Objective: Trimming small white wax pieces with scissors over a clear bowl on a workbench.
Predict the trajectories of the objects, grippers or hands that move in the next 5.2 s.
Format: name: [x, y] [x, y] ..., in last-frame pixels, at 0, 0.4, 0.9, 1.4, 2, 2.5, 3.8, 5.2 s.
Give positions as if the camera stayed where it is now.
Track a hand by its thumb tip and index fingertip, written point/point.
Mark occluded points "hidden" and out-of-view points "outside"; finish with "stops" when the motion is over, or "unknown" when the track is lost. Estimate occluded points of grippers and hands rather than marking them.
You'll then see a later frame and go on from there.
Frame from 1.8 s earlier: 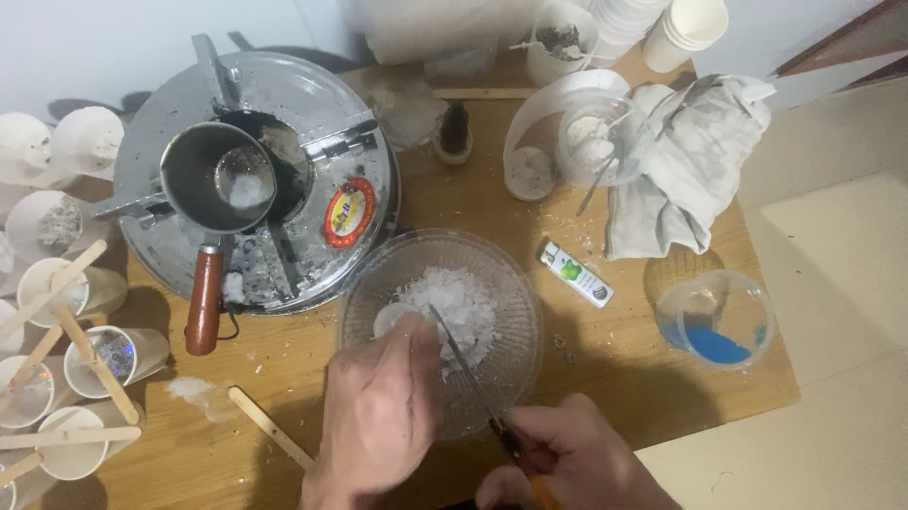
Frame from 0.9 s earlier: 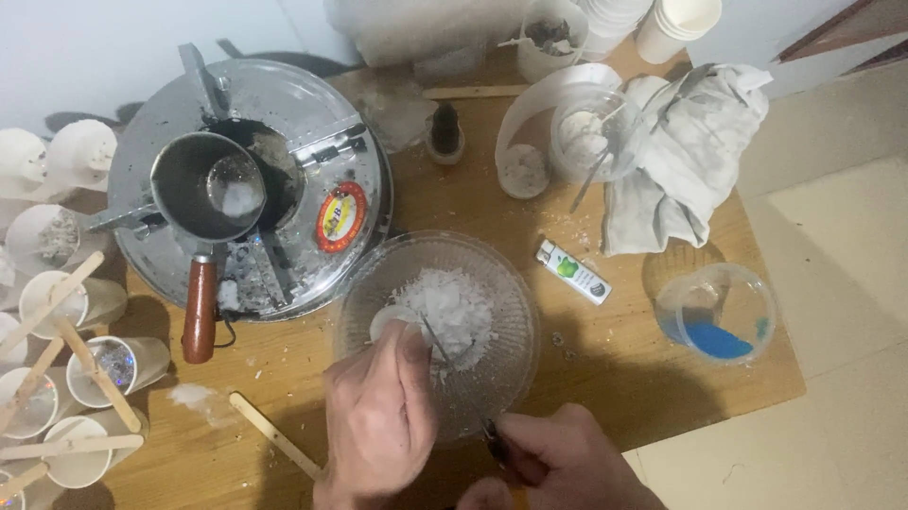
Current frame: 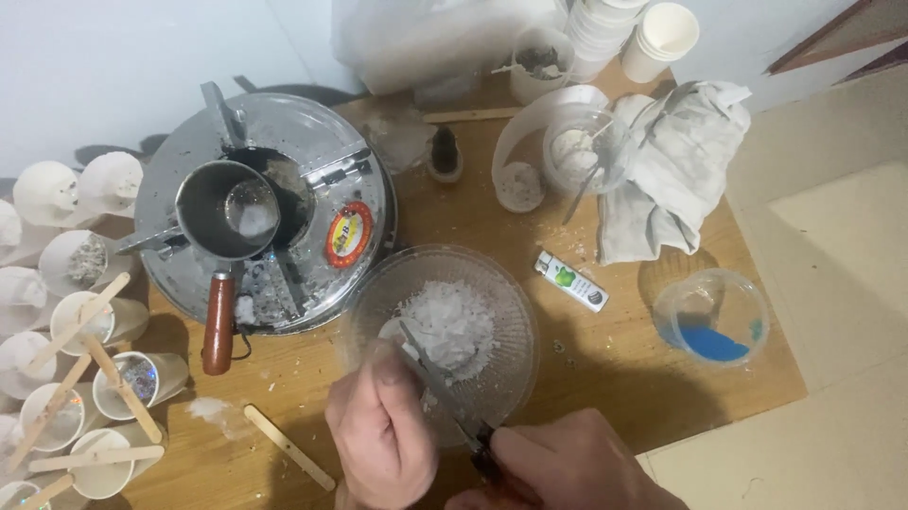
orange-handled scissors: [478, 436] [487, 437] [487, 445] [495, 440] [501, 428] stops
small white wax piece: [409, 350] [409, 354] [415, 355] [413, 356] [423, 347] [423, 343] [415, 335] [416, 330]
left hand: [387, 366]/[407, 401] [389, 365]/[414, 392] [389, 365]/[417, 393] [395, 364]/[411, 389] [403, 358]/[420, 377] [404, 349]/[418, 371] [397, 340]/[410, 363] [391, 331]/[419, 371]
right hand: [458, 495]/[534, 486] [472, 494]/[540, 483] outside/[541, 485] [478, 509]/[552, 473] [477, 497]/[556, 462] [474, 499]/[551, 461] [465, 494]/[550, 458] [462, 495]/[549, 459]

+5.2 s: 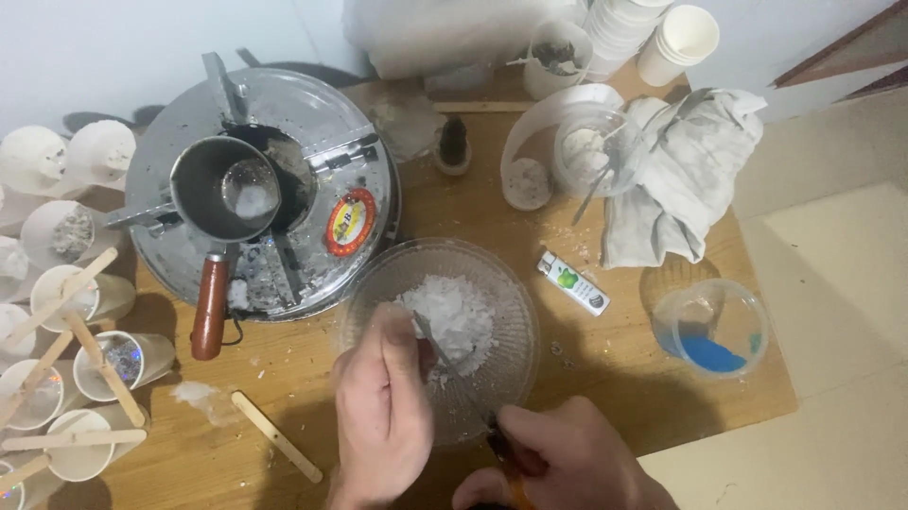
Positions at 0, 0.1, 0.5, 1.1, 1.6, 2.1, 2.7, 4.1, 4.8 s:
orange-handled scissors: [492, 425] [493, 425] [506, 419] [487, 427] [479, 437] [485, 439] [487, 435] [487, 445] [491, 448]
small white wax piece: [418, 326] [415, 324] [420, 337] [410, 342] [399, 341] [418, 339] [415, 337] [422, 341] [426, 342]
left hand: [394, 326]/[419, 368] [392, 321]/[421, 371] [397, 323]/[439, 346] [385, 326]/[434, 355] [387, 343]/[394, 372] [399, 344]/[426, 362] [389, 347]/[420, 367] [396, 348]/[418, 382] [395, 352]/[415, 392]
right hand: [454, 494]/[545, 463] [457, 485]/[537, 457] [472, 447]/[552, 457] [446, 481]/[537, 479] [438, 507]/[529, 484] [473, 501]/[539, 483] [459, 496]/[529, 477] [472, 498]/[528, 490] outside/[538, 493]

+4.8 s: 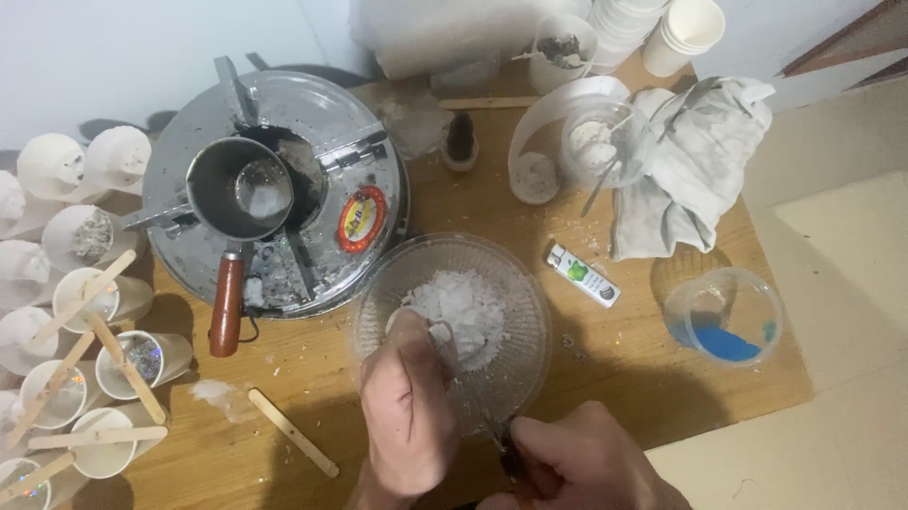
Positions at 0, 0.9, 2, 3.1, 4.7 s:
orange-handled scissors: [504, 441] [507, 445] [507, 442] [519, 426] [514, 441]
left hand: [408, 344]/[428, 384] [415, 338]/[428, 387] [409, 341]/[458, 366] [430, 330]/[449, 375] [422, 342]/[454, 365]
right hand: [478, 507]/[552, 484] [494, 504]/[564, 481] [485, 506]/[571, 484] [494, 483]/[579, 478] [494, 500]/[554, 482]

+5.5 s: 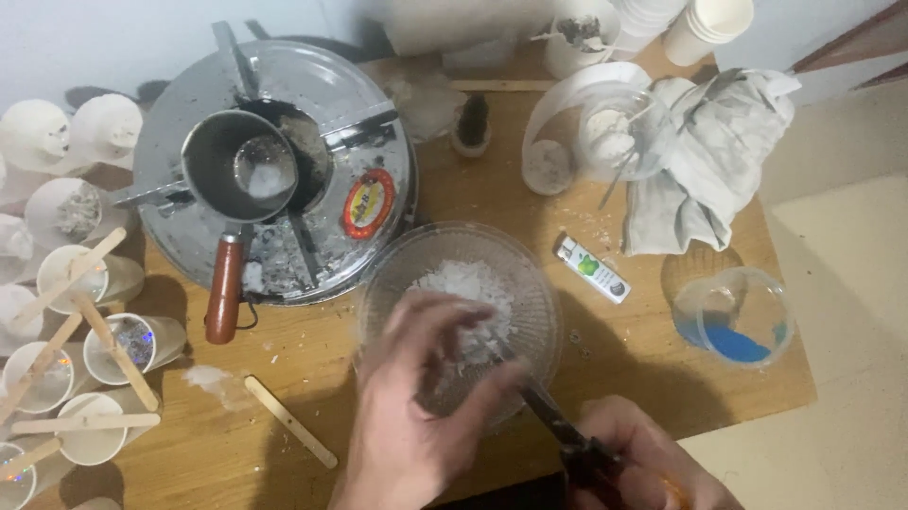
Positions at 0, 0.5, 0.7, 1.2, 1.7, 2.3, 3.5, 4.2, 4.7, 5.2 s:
orange-handled scissors: [562, 431] [572, 429] [576, 429] [560, 444] [530, 437] [532, 409] [538, 407] [530, 422] [524, 416] [530, 371]
left hand: [520, 373]/[493, 330] [511, 341]/[498, 372] [503, 326]/[505, 338] [507, 350]/[496, 310] [476, 368]/[499, 320] [325, 377]/[448, 275] [348, 329]/[475, 288] [346, 387]/[468, 298] [376, 447]/[498, 308] [304, 373]/[424, 253]

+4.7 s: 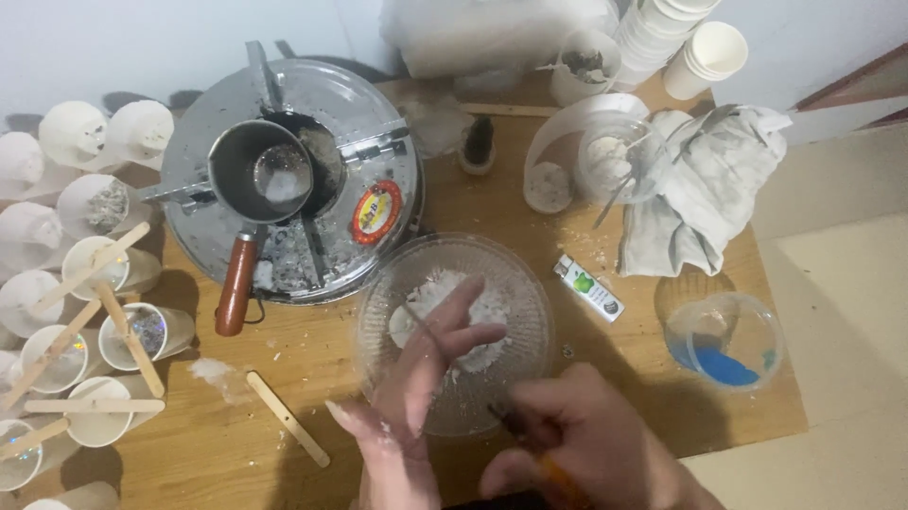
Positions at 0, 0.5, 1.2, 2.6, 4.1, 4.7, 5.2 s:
orange-handled scissors: [508, 418] [517, 376] [533, 375] [577, 395] [569, 383] [553, 391] [547, 393]
white wax chunk with wick: hidden hidden [454, 294] [454, 294] [468, 310] [436, 323] [442, 313]
left hand: [361, 430]/[487, 312] [299, 357]/[417, 254] [483, 333]/[503, 285] [473, 367]/[436, 322] [491, 323]/[458, 301] [447, 341]/[409, 306] [422, 318]/[431, 284]
right hand: [477, 480]/[563, 444] [477, 429]/[557, 422] [495, 412]/[550, 433] [544, 436]/[623, 430] [535, 425]/[605, 423] [516, 429]/[593, 420] [507, 442]/[582, 425]

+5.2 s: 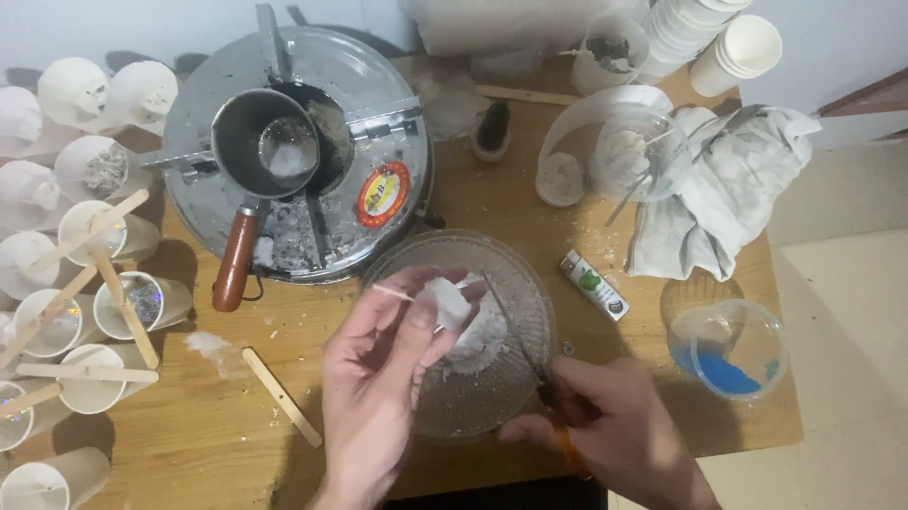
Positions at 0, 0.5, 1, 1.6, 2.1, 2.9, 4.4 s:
orange-handled scissors: [546, 391] [522, 410] [523, 426] [524, 428] [524, 424] [530, 431] [540, 382]
white wax chunk with wick: [447, 305] [459, 303] [457, 325] [455, 337] [451, 349] [450, 339] [414, 316]
left hand: [426, 309]/[436, 274] [433, 300]/[459, 312] [476, 365]/[444, 293] [452, 362]/[426, 327] [453, 376]/[414, 349] [440, 367]/[422, 327] [380, 297]/[417, 319]
right hand: [503, 436]/[579, 426] [474, 479]/[561, 451] [494, 486]/[567, 474] [474, 490]/[561, 465] [489, 456]/[566, 458] [490, 480]/[573, 469] [513, 442]/[579, 418]

